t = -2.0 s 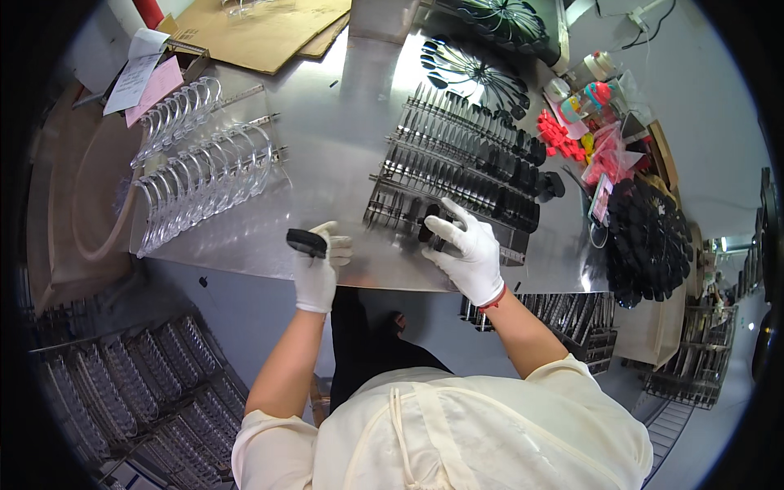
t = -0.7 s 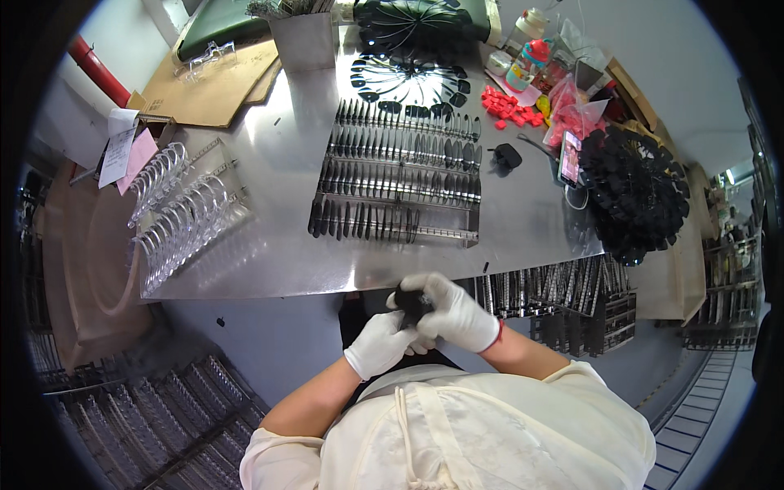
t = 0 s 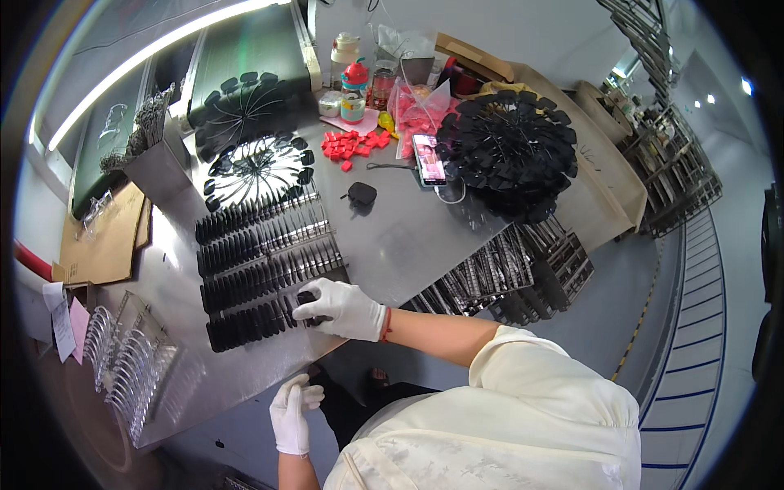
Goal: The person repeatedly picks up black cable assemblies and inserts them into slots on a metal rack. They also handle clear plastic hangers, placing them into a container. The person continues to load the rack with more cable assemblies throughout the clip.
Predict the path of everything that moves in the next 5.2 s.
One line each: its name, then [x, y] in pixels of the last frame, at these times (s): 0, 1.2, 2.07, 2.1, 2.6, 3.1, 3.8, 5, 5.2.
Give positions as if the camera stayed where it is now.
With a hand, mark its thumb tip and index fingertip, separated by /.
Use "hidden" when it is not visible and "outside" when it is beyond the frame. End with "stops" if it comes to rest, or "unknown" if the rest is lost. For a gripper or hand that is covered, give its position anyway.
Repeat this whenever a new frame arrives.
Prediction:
metal rack loaded with black lenses: [267, 269] [272, 274] [273, 285] [272, 285] [292, 287] [299, 291] [284, 271] [338, 269] [336, 269]
thin metal rod: hidden hidden hidden hidden hidden [88, 144] [147, 340] [224, 368] [244, 380]
left hand: [295, 385]/[305, 377] [321, 341]/[310, 300] [285, 352]/[252, 301] [282, 349]/[250, 299] [140, 172]/[130, 172] [89, 144]/[89, 145] [142, 338]/[147, 332] [157, 368]/[167, 369] [183, 397]/[194, 396]
right hand: [318, 327]/[298, 317] [355, 309]/[354, 273] [357, 328]/[362, 312] [357, 330]/[362, 314] [370, 344]/[374, 330] [375, 345]/[383, 334] [367, 311]/[374, 302] [429, 281]/[431, 275] [429, 277]/[432, 272]

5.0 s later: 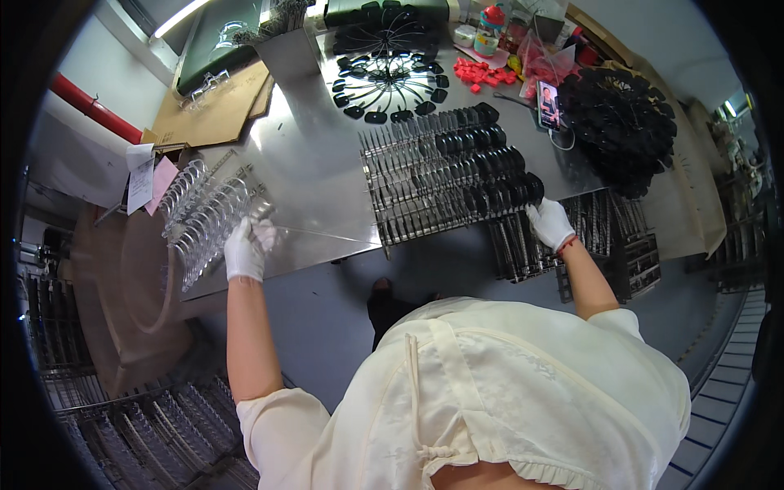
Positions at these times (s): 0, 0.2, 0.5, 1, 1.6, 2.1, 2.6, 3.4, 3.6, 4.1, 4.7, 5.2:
metal rack loaded with black lenses: [447, 175] [446, 173] [441, 172] [425, 170] [388, 182] [375, 190] [375, 188] [416, 134] [391, 129] outside [337, 23] outside
thin metal rod: [312, 233] [327, 249] [329, 244] [315, 229] hidden hidden hidden hidden hidden hidden hidden hidden
small red clip: hidden hidden hidden hidden hidden hidden [487, 100] [431, 151] [405, 129] outside hidden hidden
left hand: [243, 218]/[254, 221] [259, 252]/[271, 253] [280, 245]/[295, 241] [275, 219]/[289, 227] [320, 237]/[328, 242] [328, 246]/[324, 239] [328, 247]/[315, 209] [378, 215]/[378, 225] [362, 207]/[372, 210] [232, 201]/[412, 171] unknown
right hand: [527, 207]/[529, 204] [529, 201]/[532, 200] [526, 198]/[528, 198] [509, 202]/[510, 198] [466, 222]/[471, 224] [470, 90]/[478, 92] [474, 95]/[475, 96] [413, 159]/[433, 140] [395, 152]/[420, 109] [438, 110]/[477, 53] [391, 47]/outside unknown

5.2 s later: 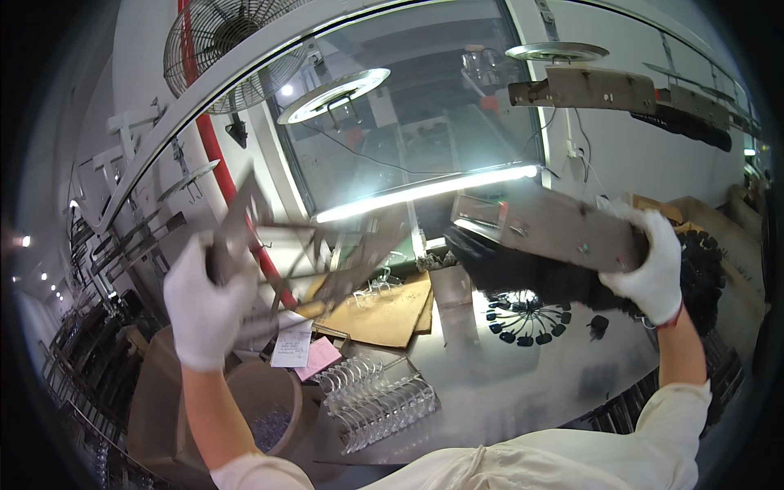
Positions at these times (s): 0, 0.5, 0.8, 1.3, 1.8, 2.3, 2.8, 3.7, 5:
metal rack loaded with black lenses: [551, 243] [321, 116] [331, 135] [262, 166] [368, 137] stops
empty metal rack: [312, 260] [406, 407] [476, 397] [513, 389] [526, 400] [533, 373] stops
black spoked wheel of lenses: [504, 265] [504, 265] [504, 265] [504, 265] [504, 268] [506, 257] [486, 329] [473, 303] [489, 261]
black spoked wheel of lenses: [529, 317] [529, 317] [529, 317] [529, 317] [529, 317] [529, 317] [529, 317] [470, 318] [484, 269]
left hand: [238, 259]/[226, 244] [343, 426]/[316, 395] [417, 400]/[398, 391] [459, 381]/[468, 396] [472, 397]/[467, 419] [465, 368]/[472, 377] [498, 327]/[492, 310] [507, 310]/[489, 295] [486, 294]/[476, 282]
right hand: [610, 265]/[624, 217] [330, 102]/[352, 59] [348, 127]/[357, 89] [399, 136]/[406, 98] [514, 279]/[515, 279] [503, 257]/[503, 258] [493, 310]/[493, 317] [493, 292]/[489, 299] [509, 270]/[511, 271]

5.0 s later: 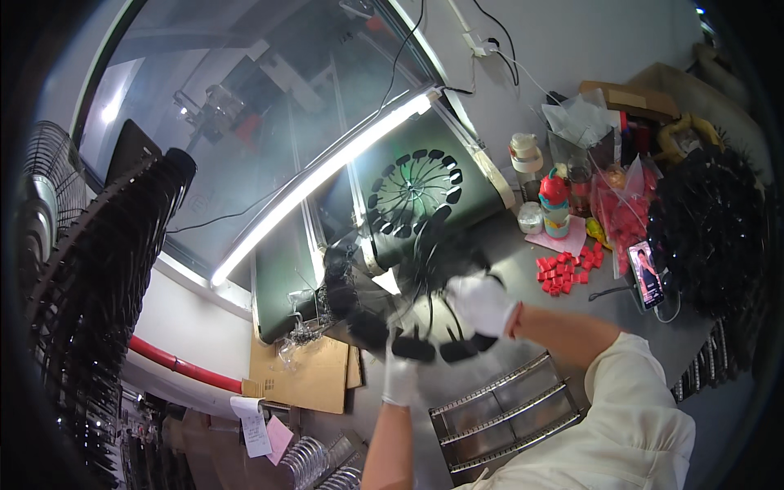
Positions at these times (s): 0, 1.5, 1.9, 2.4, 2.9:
black spoked wheel of lenses: [410, 294] [398, 446] outside outside outside
black spoked wheel of lenses: [410, 298] [399, 438] [361, 488] [372, 480] outside
black spoked wheel of lenses: [414, 192] [400, 449] outside outside outside
left hand: [417, 350]/[404, 325] outside/[420, 415] outside/[385, 486] outside outside
right hand: [444, 301]/[449, 298] [459, 461]/[442, 427] [474, 455]/[462, 436] [485, 472]/[476, 458] [479, 477]/outside

